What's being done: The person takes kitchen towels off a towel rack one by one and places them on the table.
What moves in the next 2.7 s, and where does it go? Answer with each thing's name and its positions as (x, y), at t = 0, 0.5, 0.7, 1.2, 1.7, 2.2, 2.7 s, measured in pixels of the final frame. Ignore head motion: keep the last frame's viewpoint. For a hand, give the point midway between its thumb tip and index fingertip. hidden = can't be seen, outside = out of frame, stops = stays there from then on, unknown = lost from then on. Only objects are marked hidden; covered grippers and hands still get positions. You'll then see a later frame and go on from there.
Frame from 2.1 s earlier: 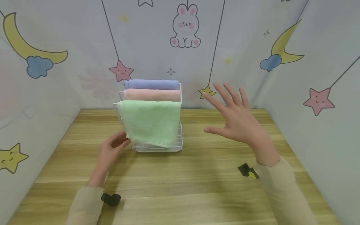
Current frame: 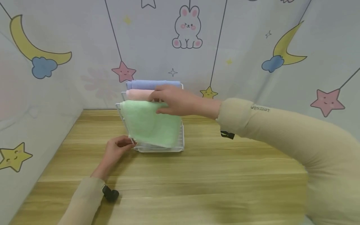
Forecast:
green towel: (153, 123) (153, 123) (153, 123) (153, 123) (151, 120) (154, 119) (154, 103)
right hand: (151, 108) (150, 105) (148, 107) (149, 107) (147, 100) (149, 101) (153, 81)

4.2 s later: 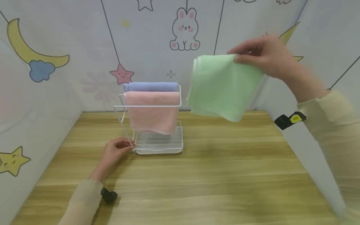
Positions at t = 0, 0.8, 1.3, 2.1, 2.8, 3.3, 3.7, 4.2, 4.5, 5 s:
green towel: (224, 86) (217, 128) (212, 135) (209, 129) (205, 125) stops
right hand: (228, 60) (216, 110) (208, 114) (204, 107) (201, 106) (202, 104) (203, 100) (202, 93) (197, 86) (172, 82)

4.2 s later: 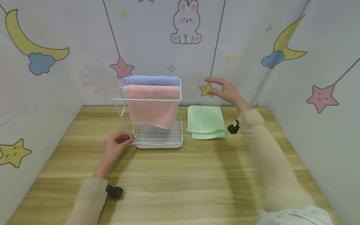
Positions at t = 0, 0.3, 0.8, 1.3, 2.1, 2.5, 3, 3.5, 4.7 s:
right hand: (202, 87) (198, 80) (173, 76) (155, 84) (156, 92) (156, 92) (158, 90) (158, 88) (157, 85)

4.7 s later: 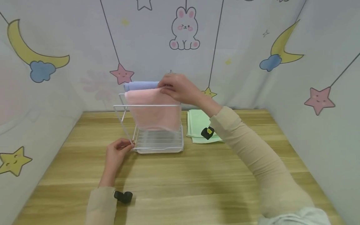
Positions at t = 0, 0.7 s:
pink towel: (154, 110) (153, 80)
right hand: (157, 91) (155, 54)

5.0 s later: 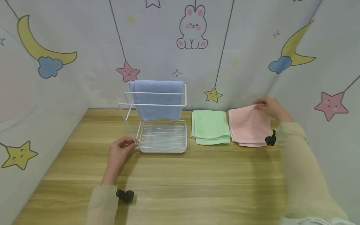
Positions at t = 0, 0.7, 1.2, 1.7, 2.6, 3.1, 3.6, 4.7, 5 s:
right hand: (249, 106) (247, 105) (246, 102) (246, 95) (243, 70) (220, 58) (193, 61) (168, 74) (164, 78)

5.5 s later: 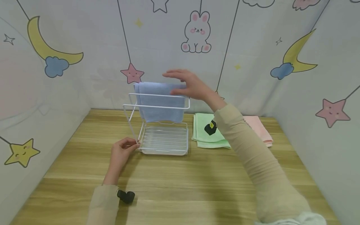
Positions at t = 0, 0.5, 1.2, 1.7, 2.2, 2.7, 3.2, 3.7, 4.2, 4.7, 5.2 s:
blue towel: (161, 102) (161, 102) (161, 102) (161, 102) (161, 101) (161, 101) (162, 101) (162, 101) (162, 101) (162, 89) (160, 56)
right hand: (164, 85) (166, 89) (168, 89) (169, 88) (169, 87) (169, 87) (168, 86) (168, 86) (167, 85) (165, 67) (169, 25)

